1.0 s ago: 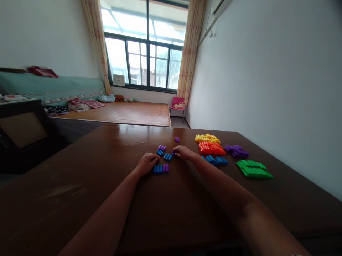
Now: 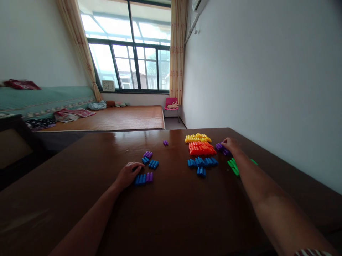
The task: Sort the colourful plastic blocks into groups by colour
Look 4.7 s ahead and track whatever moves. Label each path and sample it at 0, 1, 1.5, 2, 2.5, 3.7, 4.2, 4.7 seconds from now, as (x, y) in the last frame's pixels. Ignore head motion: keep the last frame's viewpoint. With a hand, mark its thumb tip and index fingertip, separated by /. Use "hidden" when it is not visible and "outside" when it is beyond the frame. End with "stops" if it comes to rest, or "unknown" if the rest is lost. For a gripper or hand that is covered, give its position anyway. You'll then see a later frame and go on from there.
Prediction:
purple plastic block: (148, 154) (148, 155) (166, 150) (184, 144) (233, 146) hidden hidden hidden
blue three-peg block: (153, 164) (153, 164) (153, 164) (153, 164) (153, 164) (158, 163) (164, 170) hidden
right hand: (222, 143)/(224, 144) (148, 155)/(147, 153) unknown

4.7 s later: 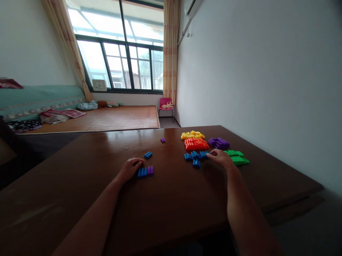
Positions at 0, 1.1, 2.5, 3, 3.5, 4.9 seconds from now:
right hand: (207, 153)/(210, 154) (163, 173)/(164, 170) unknown

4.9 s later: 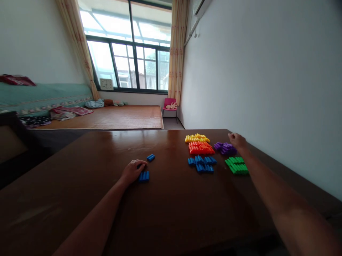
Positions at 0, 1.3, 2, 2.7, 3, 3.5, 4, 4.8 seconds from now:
blue three-peg block: (144, 176) (144, 176) (151, 180) (212, 168) hidden hidden hidden hidden
blue two-peg block: (151, 157) (141, 170) (147, 171) (147, 171) (147, 171) (147, 175) (199, 169) hidden
left hand: (145, 165)/(147, 165) (143, 163)/(145, 162) (145, 158)/(149, 157) (143, 159)/(145, 159) (144, 159)/(147, 159) (139, 157)/(142, 158) (143, 160)/(145, 159) (152, 173)/(156, 168)
right hand: (227, 136)/(228, 138) (194, 174)/(191, 169) (151, 187)/(152, 174) (211, 171)/(208, 164) (197, 167)/(195, 162) (153, 175)/(145, 172) (195, 168)/(198, 165) (182, 182)/(185, 187)

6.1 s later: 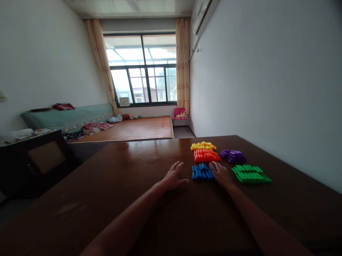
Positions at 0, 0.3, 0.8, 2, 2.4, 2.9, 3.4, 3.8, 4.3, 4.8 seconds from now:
bunch of blue blocks: (203, 172) (190, 175) (158, 168) (157, 168) (157, 168) (158, 167) (147, 162) (140, 160) stops
bunch of orange blocks: (206, 156) (206, 156) (206, 156) (206, 156) (198, 156) (176, 161) (165, 168) (163, 175) stops
bunch of yellow blocks: (204, 146) (204, 146) (204, 146) (204, 146) (204, 146) (204, 146) (204, 146) (204, 146) (199, 148) (194, 150)
left hand: (186, 182)/(182, 163) (194, 187)/(190, 165) (163, 179)/(161, 162) (149, 162)/(152, 161) (151, 162)/(153, 161) (157, 165)/(156, 161) (160, 171)/(160, 162) (149, 164)/(153, 162) stops
right hand: (210, 164)/(210, 162) (193, 169)/(192, 166) (159, 167)/(159, 162) (210, 145)/(211, 148) (201, 151)/(202, 151) (177, 155)/(178, 155) (160, 160)/(161, 155) (168, 148)/(165, 148) unknown

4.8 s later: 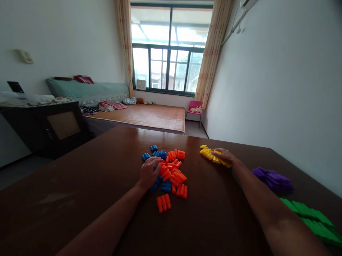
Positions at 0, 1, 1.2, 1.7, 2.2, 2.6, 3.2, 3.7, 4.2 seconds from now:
bunch of orange blocks: (173, 176) (173, 176) (173, 176) (165, 196) (162, 190) (162, 190) (162, 190) (162, 190) (154, 223)
bunch of yellow blocks: (215, 156) (177, 174) (177, 174) (171, 185) (177, 179) (177, 179) (177, 179) (177, 179) (168, 189)
yellow plastic block: hidden (202, 147) (195, 152) hidden hidden hidden hidden hidden hidden
bunch of green blocks: (315, 221) (315, 221) (315, 221) (315, 221) (315, 221) (315, 221) (280, 208) (205, 180) (178, 191)
left hand: (159, 164)/(164, 162) (158, 163)/(162, 161) (157, 162)/(162, 160) (162, 163)/(164, 158) (153, 159)/(159, 159) (151, 158)/(155, 158) (154, 158)/(158, 158) (161, 163)/(164, 163) (165, 166)/(169, 162)
right hand: (212, 152)/(214, 152) (199, 145)/(202, 143) (194, 154)/(193, 150) (162, 162)/(161, 155) (216, 186)/(210, 182) (226, 180)/(219, 177) (282, 193)/(283, 192) (210, 167)/(212, 167) (183, 162)/(181, 158)

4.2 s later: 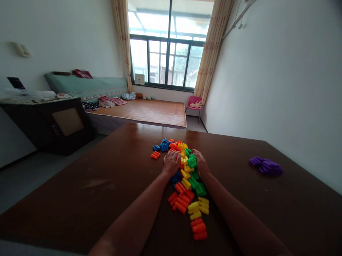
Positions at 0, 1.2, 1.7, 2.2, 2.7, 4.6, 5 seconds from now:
bunch of purple blocks: (266, 166) (266, 166) (246, 166) (227, 167) (192, 165) (179, 158) (200, 163)
heap of mixed-colour blocks: hidden (184, 165) (185, 164) (185, 164) (184, 174) (169, 165) (185, 169)
left hand: (180, 156)/(182, 153) (173, 150)/(177, 152) (173, 151)/(176, 152) (175, 152)/(177, 152) (176, 153)/(177, 150) (154, 148)/(155, 147) (176, 151)/(178, 153)
right hand: (196, 152)/(192, 149) (209, 162)/(204, 155) unknown

